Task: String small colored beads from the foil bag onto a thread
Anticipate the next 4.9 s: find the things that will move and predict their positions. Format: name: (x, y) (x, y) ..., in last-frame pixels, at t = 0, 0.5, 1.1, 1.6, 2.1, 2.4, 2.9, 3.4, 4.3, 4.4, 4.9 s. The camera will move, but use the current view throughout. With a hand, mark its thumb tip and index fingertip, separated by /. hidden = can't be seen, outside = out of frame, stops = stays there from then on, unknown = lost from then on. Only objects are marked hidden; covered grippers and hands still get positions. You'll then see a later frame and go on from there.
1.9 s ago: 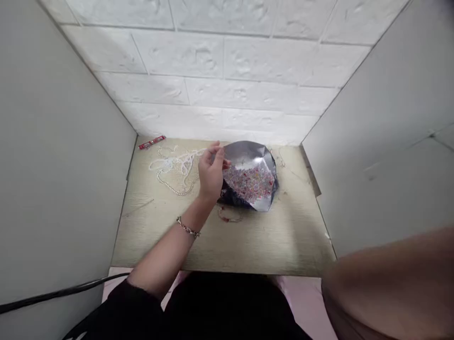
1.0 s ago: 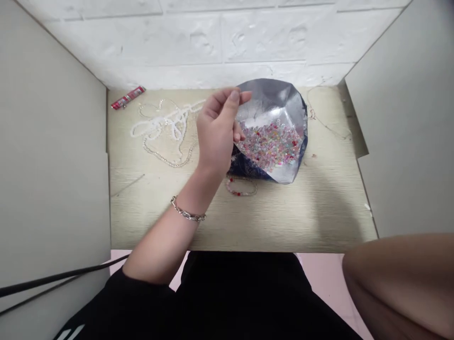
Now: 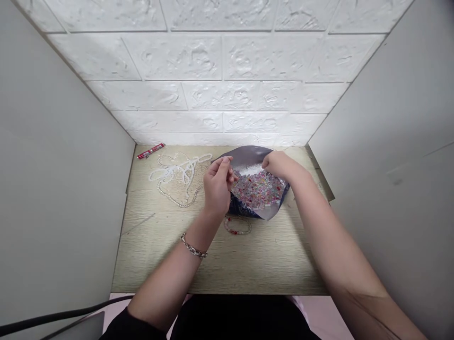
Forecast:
left hand: (229, 159)/(233, 160) (231, 160)/(235, 161) (237, 162)/(241, 167) (239, 170)/(249, 162) (253, 185)/(244, 166) (260, 181)/(253, 172) (258, 181)/(255, 174) (260, 182)/(264, 181) (254, 178)/(259, 176) stops
right hand: (269, 170)/(263, 173) (269, 172)/(266, 171) (264, 160)/(268, 170) (277, 163)/(272, 165) (267, 170)/(263, 170) (269, 169)/(265, 169) (276, 167)/(270, 169) (277, 166)/(269, 171) (262, 176)/(256, 172) stops

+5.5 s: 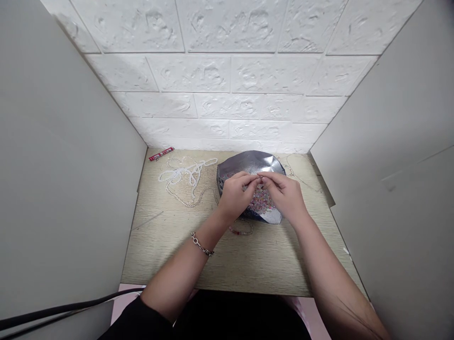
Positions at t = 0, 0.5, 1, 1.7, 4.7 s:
clear thread strung with small beads: (238, 232) (238, 232) (238, 231) (237, 230) (258, 240)
left hand: (259, 180)/(264, 181) (263, 182)/(266, 184) (257, 175)/(266, 186) (270, 187)/(273, 194) (226, 163)/(234, 170)
right hand: (264, 179)/(256, 175) (266, 179)/(260, 183) (285, 178)/(277, 189) (271, 185)/(265, 187) unknown

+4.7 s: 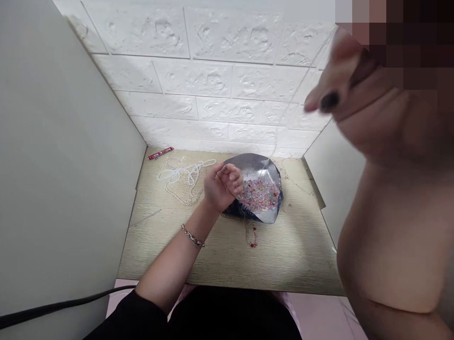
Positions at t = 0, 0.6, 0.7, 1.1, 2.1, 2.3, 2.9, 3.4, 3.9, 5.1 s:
left hand: (225, 164)/(232, 171) (246, 171)/(250, 181) (245, 170)/(244, 180) (234, 164)/(237, 171) (249, 185)/(243, 199) (248, 186)/(243, 198) (248, 185)/(243, 198) (248, 185)/(243, 197) (249, 184)/(243, 196) (256, 180)/(260, 184)

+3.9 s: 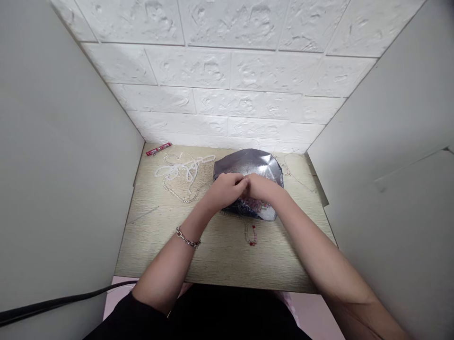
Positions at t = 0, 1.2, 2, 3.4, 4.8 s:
left hand: (248, 181)/(241, 194) (255, 176)/(260, 181) (252, 181)/(253, 192) (251, 181)/(252, 193) (252, 173)/(259, 181)
right hand: (246, 194)/(244, 196) (259, 178)/(258, 174) (259, 178)/(254, 175) (257, 181)/(249, 177) (263, 179)/(257, 178)

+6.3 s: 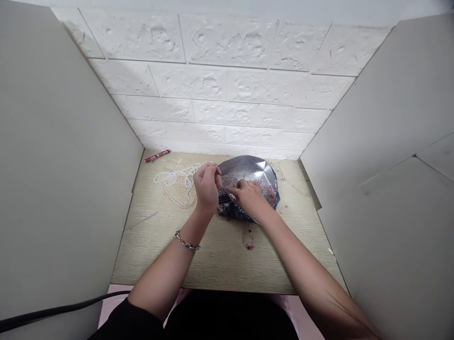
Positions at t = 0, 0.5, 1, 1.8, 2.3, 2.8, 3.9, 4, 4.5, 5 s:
left hand: (216, 165)/(217, 176) (219, 165)/(221, 177) (220, 165)/(222, 177) (247, 182)/(246, 192) (252, 179)/(259, 181) (258, 215)/(262, 227) (259, 201)/(261, 209) (263, 191)/(263, 204) (254, 177)/(257, 180) (251, 181)/(256, 182)
right hand: (239, 196)/(228, 190) (240, 188)/(229, 184) (230, 184)/(228, 185) (254, 176)/(252, 175) (264, 173)/(260, 171) (276, 203)/(271, 202) (280, 184)/(273, 195) (282, 168)/(279, 186) (258, 176)/(255, 174) (258, 176)/(253, 173)

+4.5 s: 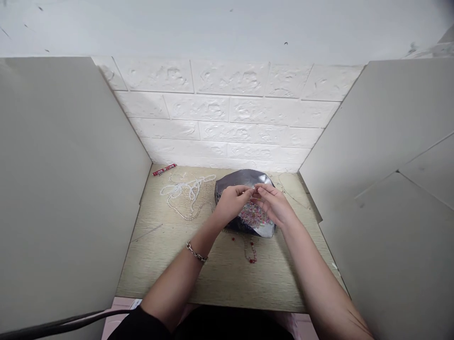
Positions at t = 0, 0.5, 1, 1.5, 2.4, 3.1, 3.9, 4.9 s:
left hand: (255, 190)/(258, 193) (253, 194)/(257, 195) (253, 194)/(256, 197) (253, 195)/(255, 197) (252, 196)/(254, 200) (253, 195)/(258, 200) (257, 192)/(257, 203) (258, 196)/(261, 205)
right hand: (259, 190)/(256, 188) (259, 189)/(254, 187) (259, 189)/(254, 188) (258, 190)/(255, 189) (257, 192)/(254, 189) (254, 193)/(250, 192) (256, 197)/(251, 198) (265, 193)/(259, 192)

